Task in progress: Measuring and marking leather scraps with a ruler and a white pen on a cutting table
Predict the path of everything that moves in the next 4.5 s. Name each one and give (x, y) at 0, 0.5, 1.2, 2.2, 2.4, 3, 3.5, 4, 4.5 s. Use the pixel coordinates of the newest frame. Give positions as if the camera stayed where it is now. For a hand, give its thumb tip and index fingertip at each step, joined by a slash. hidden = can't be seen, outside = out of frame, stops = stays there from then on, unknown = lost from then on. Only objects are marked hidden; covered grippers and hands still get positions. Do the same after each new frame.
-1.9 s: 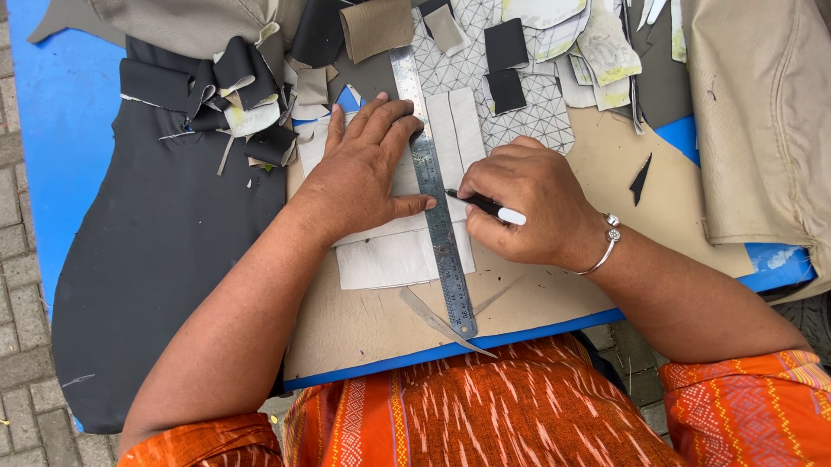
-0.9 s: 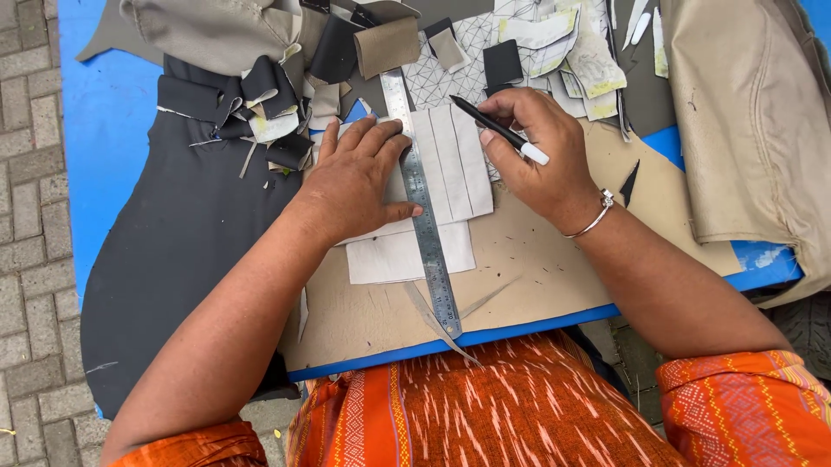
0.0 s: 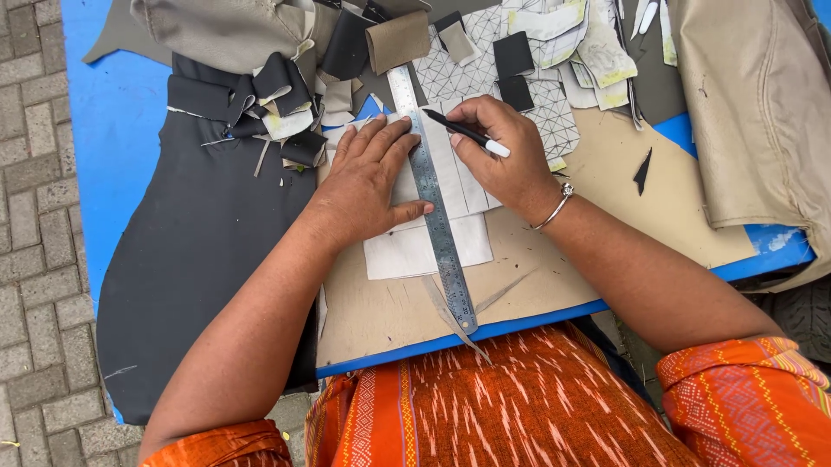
steel ruler: (432, 200) (431, 199) (432, 200) (444, 199) (460, 175) (437, 188) (431, 193) stops
black pen with white end: (466, 132) (458, 134) (477, 208) (487, 93) (508, 64) (485, 87) (485, 86) (484, 87) (468, 117)
white leather piece with drawn lines: (423, 169) (421, 169) (420, 167) (431, 164) (447, 137) (445, 148) (446, 146) (445, 146) (440, 149)
left hand: (433, 210)/(417, 139) (431, 211)/(417, 139) (430, 211)/(416, 138) (443, 202)/(428, 132) (460, 175)/(444, 109) (432, 193)/(421, 122) (427, 197)/(416, 125) stops
right hand: (458, 130)/(452, 116) (447, 134)/(444, 120) (461, 209)/(458, 200) (495, 119)/(471, 94) (521, 86)/(494, 64) (488, 106)/(471, 86) (492, 104)/(471, 83) (491, 106)/(470, 84) (455, 122)/(446, 98)

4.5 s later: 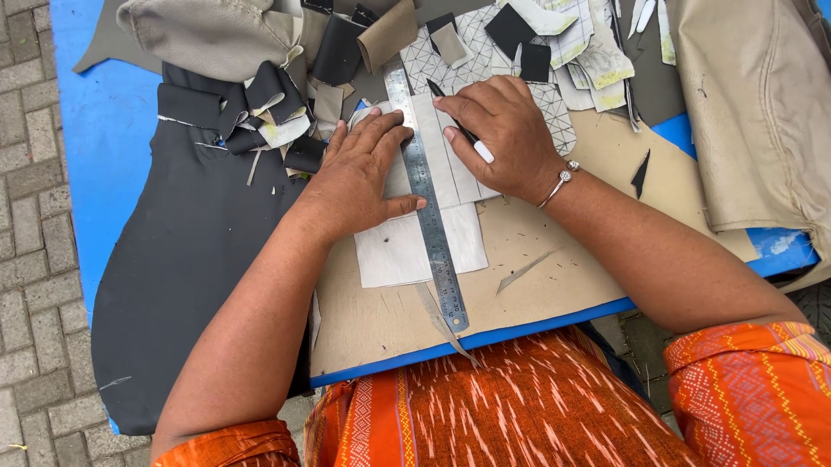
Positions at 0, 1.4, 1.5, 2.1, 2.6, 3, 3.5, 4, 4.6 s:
steel ruler: (426, 200) (425, 199) (425, 199) (420, 203) (406, 211) stops
black pen with white end: (461, 122) (457, 203) (460, 220) (454, 132) (453, 132) (453, 127) (426, 142) (421, 142) (425, 154)
left hand: (422, 204)/(410, 131) (423, 207)/(408, 134) (424, 208)/(408, 134) (416, 214)/(403, 141) (406, 223)/(388, 148) stops
right hand: (448, 127)/(438, 103) (436, 204)/(441, 195) (440, 217)/(443, 211) (443, 143)/(421, 119) (438, 143)/(426, 119) (440, 141)/(426, 111) (415, 151)/(401, 128) (411, 152)/(397, 133) (411, 162)/(401, 146)

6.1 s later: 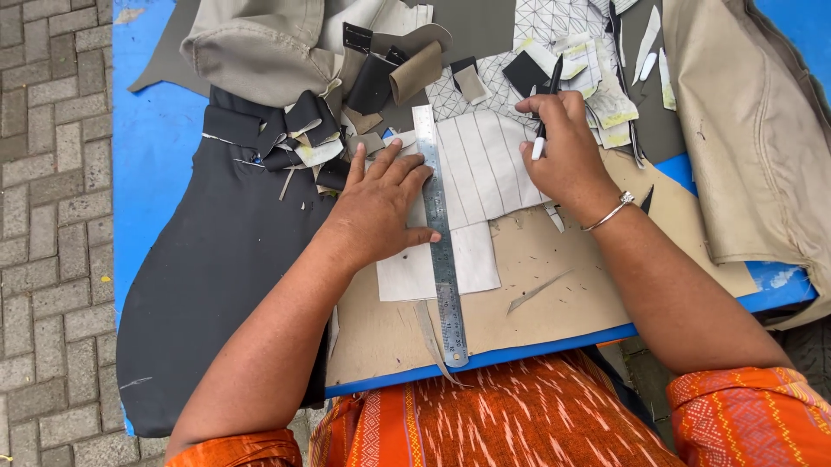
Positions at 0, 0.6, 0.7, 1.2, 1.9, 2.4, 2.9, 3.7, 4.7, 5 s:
steel ruler: (440, 236) (441, 234) (440, 233) (433, 237) (439, 232) (439, 230) (440, 231) (440, 231) (423, 241) (429, 239)
black pen with white end: (548, 106) (506, 137) (519, 128) (542, 101) (486, 139) (459, 160) (455, 164) (468, 218) (497, 123) (505, 111)
left hand: (439, 239)/(427, 172) (439, 236)/(423, 174) (439, 236)/(423, 174) (431, 235)/(417, 171) (438, 237)/(422, 170) (439, 236)/(421, 168) (438, 237)/(422, 168) (439, 237)/(421, 170) (423, 244)/(404, 177) (429, 241)/(410, 175)
right hand: (529, 144)/(522, 105) (497, 171)/(487, 139) (507, 163)/(499, 126) (522, 146)/(516, 104) (478, 160)/(463, 126) (456, 173)/(447, 149) (451, 178)/(442, 155) (455, 225)/(453, 212) (477, 163)/(480, 123) (497, 164)/(486, 119)

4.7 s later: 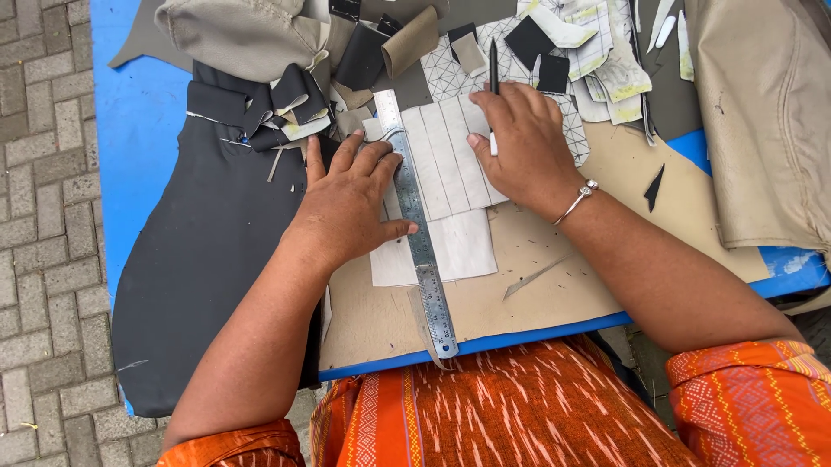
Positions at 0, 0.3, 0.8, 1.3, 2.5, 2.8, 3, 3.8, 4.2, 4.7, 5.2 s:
black pen with white end: (493, 96) (503, 82) (521, 47) (520, 56) (563, 32) (502, 84) (474, 105) (435, 130) (431, 133) (437, 169) (447, 217)
right hand: (472, 140)/(475, 96) (493, 141)/(482, 92) (526, 117)/(500, 76) (493, 129)/(505, 71) (535, 110)/(537, 31) (470, 142)/(478, 79) (462, 117)/(446, 86) (426, 136)/(417, 119) (423, 136)/(412, 120) (422, 170)/(418, 166) (432, 220)/(431, 227)

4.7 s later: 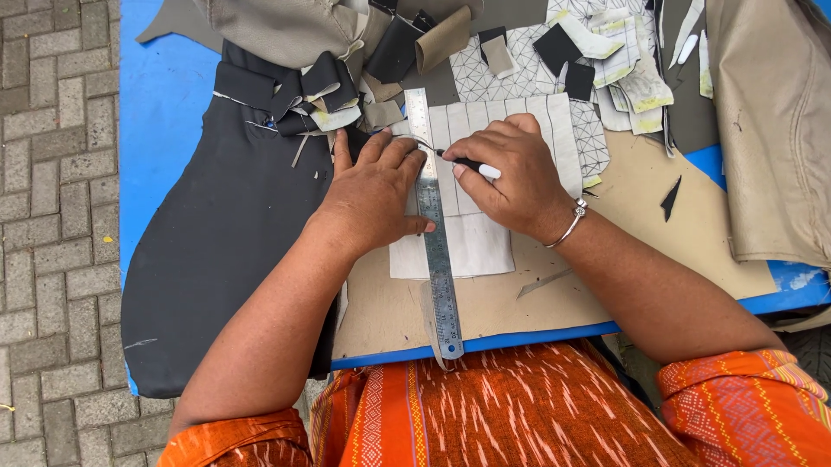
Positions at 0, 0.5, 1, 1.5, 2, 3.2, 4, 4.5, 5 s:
steel ruler: (434, 223) (434, 222) (423, 230) (416, 235) (418, 243) (416, 232) (403, 239) (402, 229) (379, 212)
black pen with white end: (467, 163) (476, 211) (514, 112) (540, 61) (526, 75) (485, 118) (488, 88) (489, 75) (629, 40)
white leather piece with drawn lines: (478, 157) (479, 156) (476, 158) (480, 155) (484, 176) (444, 95) (571, 77) (641, 67) (641, 67)
plain white leather piece: (451, 246) (451, 246) (451, 246) (451, 246) (451, 246) (451, 246) (451, 246) (447, 208) (500, 88)
left hand: (428, 228)/(420, 157) (430, 229)/(421, 157) (419, 233)/(409, 160) (435, 190)/(423, 143) (452, 188)/(429, 128) (392, 105)/(379, 101) (392, 213)/(383, 175) (392, 183)/(378, 141) (372, 175)/(399, 143)
right hand: (453, 164)/(449, 160) (461, 213)/(458, 220) (496, 155)/(493, 111) (516, 138)/(523, 79) (509, 141)/(507, 86) (473, 193)/(471, 154) unknown

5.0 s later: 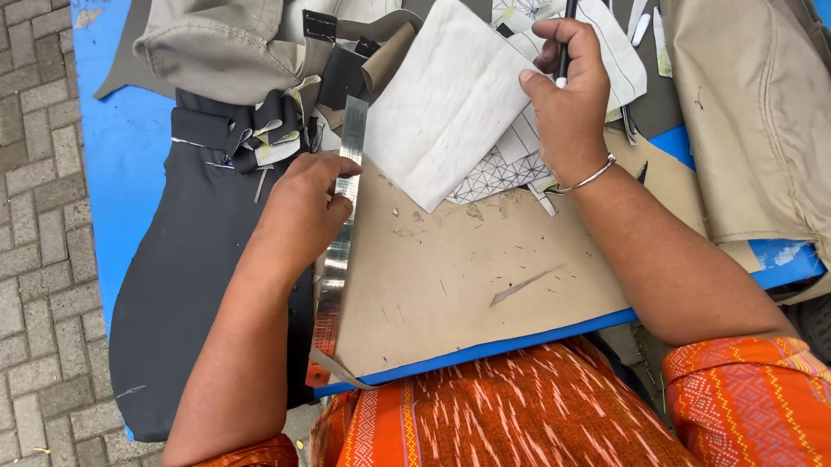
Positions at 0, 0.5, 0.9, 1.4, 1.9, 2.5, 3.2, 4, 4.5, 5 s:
steel ruler: (338, 243) (423, 215) (457, 183) (441, 210) (467, 189) (461, 203) (469, 200) (479, 193) stops
black pen with white end: (566, 39) (483, 98) (558, 45) (513, 83) (500, 86) (499, 87) (514, 91) (511, 93) (504, 107) (500, 108)
plain white leather piece: (444, 104) (426, 155) (432, 144) (430, 150) (413, 152) stops
left hand: (333, 203)/(357, 168) (404, 183)/(414, 157) (434, 139)/(443, 122) (420, 166)/(433, 149) (444, 149)/(447, 131) (440, 164)/(446, 144) (448, 160)/(448, 137) (475, 187)/(461, 127) stops
right hand: (523, 82)/(531, 36) (508, 150)/(477, 132) (520, 115)/(528, 25) (508, 138)/(492, 88) (494, 128)/(478, 95) (487, 128)/(477, 94) (503, 104)/(492, 73) (510, 93)/(498, 79) (503, 111)/(490, 96) (498, 112)/(487, 97)

